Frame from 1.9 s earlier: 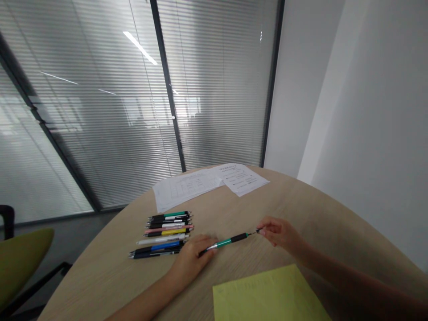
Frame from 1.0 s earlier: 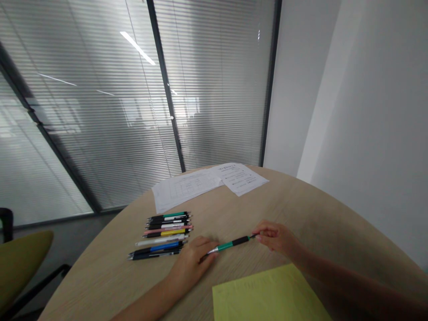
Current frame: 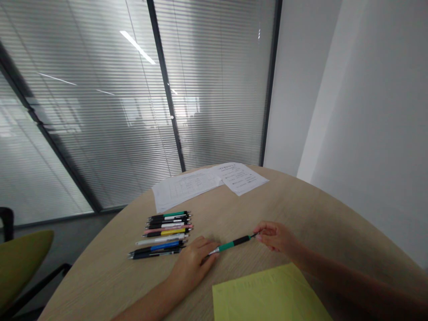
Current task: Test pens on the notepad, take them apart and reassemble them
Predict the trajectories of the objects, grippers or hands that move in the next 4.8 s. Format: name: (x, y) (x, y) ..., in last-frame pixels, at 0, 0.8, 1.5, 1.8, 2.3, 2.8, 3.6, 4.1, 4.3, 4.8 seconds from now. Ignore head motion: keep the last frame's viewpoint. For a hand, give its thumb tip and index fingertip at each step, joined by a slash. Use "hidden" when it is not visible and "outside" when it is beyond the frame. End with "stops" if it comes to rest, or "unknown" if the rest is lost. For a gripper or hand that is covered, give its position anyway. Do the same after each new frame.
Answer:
green pen with black grip: (228, 245) (211, 228) (226, 247) (216, 237) (209, 235) (208, 234) (208, 228) (210, 230) (211, 231) (217, 240)
thin ink refill: hidden hidden hidden (251, 225) (258, 217) (256, 219) (252, 219) (252, 221) (253, 221) (251, 234)
left hand: (215, 253)/(222, 250) (202, 237)/(206, 236) (214, 251)/(220, 248) (206, 241)/(210, 236) (200, 237)/(204, 234) (198, 235)/(204, 231) (199, 233)/(205, 230) (200, 237)/(207, 232) (200, 237)/(207, 233) (209, 245)/(213, 246)

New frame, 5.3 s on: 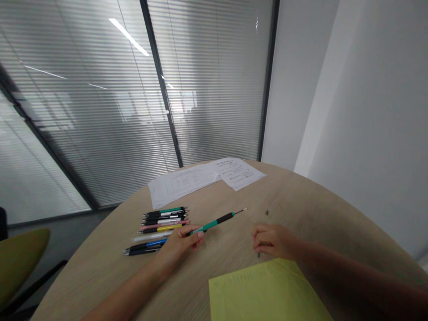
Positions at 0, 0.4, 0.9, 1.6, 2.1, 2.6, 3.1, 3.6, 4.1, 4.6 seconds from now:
green pen with black grip: (209, 226) (207, 216) (215, 237) (215, 238) (215, 236) (215, 236) (221, 243) (221, 243) (225, 249) (219, 237)
thin ink refill: (239, 212) (228, 197) (247, 229) (248, 230) (247, 228) (247, 228) hidden hidden hidden hidden
small pen spring: (258, 254) (256, 253) (258, 245) (261, 228) (260, 224) (259, 224) (255, 234) (256, 236) (258, 243) (246, 226)
left hand: (206, 234)/(205, 240) (200, 226)/(202, 231) (209, 245)/(208, 249) (211, 246)/(212, 249) (212, 245)/(213, 246) (212, 244)/(213, 248) (216, 254)/(216, 256) (218, 251)/(213, 264) (219, 256)/(217, 268) (215, 246)/(211, 261)
right hand: (256, 250)/(256, 252) (256, 246)/(252, 249) (260, 225)/(258, 228) (264, 226)/(262, 231) (265, 225)/(262, 229) (264, 225)/(262, 229) (258, 235)/(252, 235) (257, 236)/(251, 232) (258, 231)/(248, 227) (267, 214)/(262, 214)

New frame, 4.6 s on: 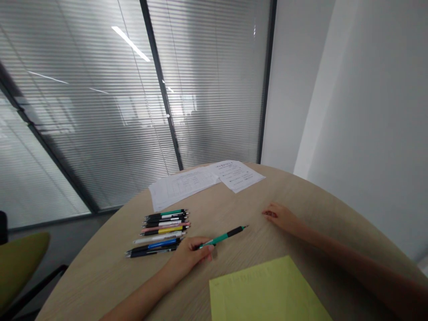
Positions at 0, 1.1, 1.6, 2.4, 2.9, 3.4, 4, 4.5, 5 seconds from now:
green pen with black grip: (219, 239) (222, 243) (224, 247) (227, 248) (227, 249) (228, 249) (227, 249) (227, 250) (229, 253)
left hand: (215, 247)/(211, 262) (216, 252)/(211, 264) (218, 256)/(214, 270) (216, 253)/(221, 251) (217, 255)/(222, 254) (218, 256)/(223, 255) (218, 256)/(222, 257) (218, 256)/(221, 256) (220, 262)/(222, 259)
right hand: (267, 216)/(262, 215) (253, 237)/(250, 236) (251, 240)/(249, 240) (251, 237)/(247, 238) (253, 240)/(254, 249) (253, 239)/(256, 249) (254, 247)/(251, 245) (255, 248)/(254, 250) (253, 240)/(261, 256)

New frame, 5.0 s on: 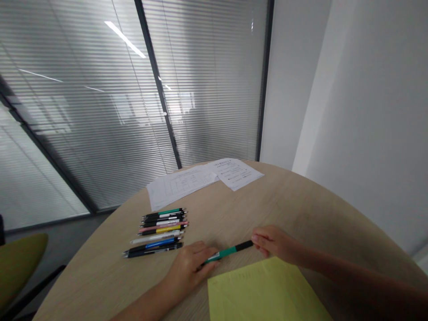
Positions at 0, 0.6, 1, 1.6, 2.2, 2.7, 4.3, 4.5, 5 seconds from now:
green pen with black grip: (227, 251) (220, 259) (274, 219) (288, 226) (293, 228) (288, 223) hidden (278, 227) (282, 220)
small metal pen tip cone: hidden hidden hidden (269, 249) (264, 237) (262, 235) hidden (256, 239) (255, 221)
left hand: (218, 260)/(220, 257) (220, 264)/(222, 274) (237, 320)/(245, 277) outside/(256, 304) outside/(246, 287) outside/(246, 287) outside/(246, 288) outside/(246, 286) outside/(253, 291)
right hand: (251, 238)/(260, 253) (230, 255)/(224, 254) (265, 218)/(264, 221) (285, 207)/(271, 232) (263, 229)/(270, 237) (258, 224)/(268, 235) unknown

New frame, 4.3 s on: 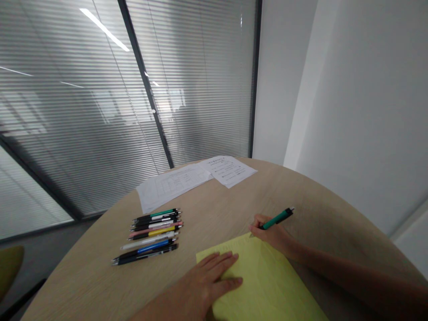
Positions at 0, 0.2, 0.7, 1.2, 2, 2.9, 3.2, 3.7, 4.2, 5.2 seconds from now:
green pen with black grip: hidden (272, 222) (279, 215) (280, 206) (270, 185) (271, 187) (271, 187) (269, 188) (270, 187) hidden
small metal pen tip cone: hidden (251, 235) (250, 218) (281, 231) (260, 209) (263, 210) (262, 209) (263, 210) (264, 210) hidden
left hand: outside/(244, 285) outside/(244, 283) outside/(251, 287) (207, 253)/(210, 226) unknown

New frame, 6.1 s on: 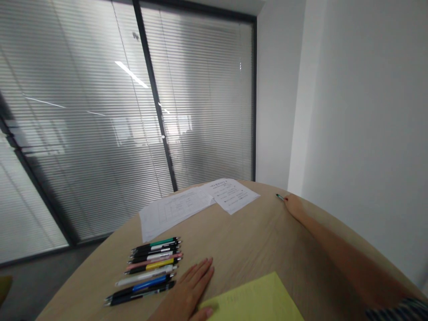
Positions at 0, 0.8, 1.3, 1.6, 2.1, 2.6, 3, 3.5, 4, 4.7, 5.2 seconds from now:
green pen with black grip: (156, 243) (156, 243) (156, 243) (156, 243) (156, 243) (156, 243) (159, 245) (169, 217) (192, 232) (188, 239) (188, 241)
right hand: (284, 199)/(282, 202) (282, 193)/(282, 197) (273, 204)/(269, 206) (258, 255)/(250, 239) (257, 259)/(249, 244) stops

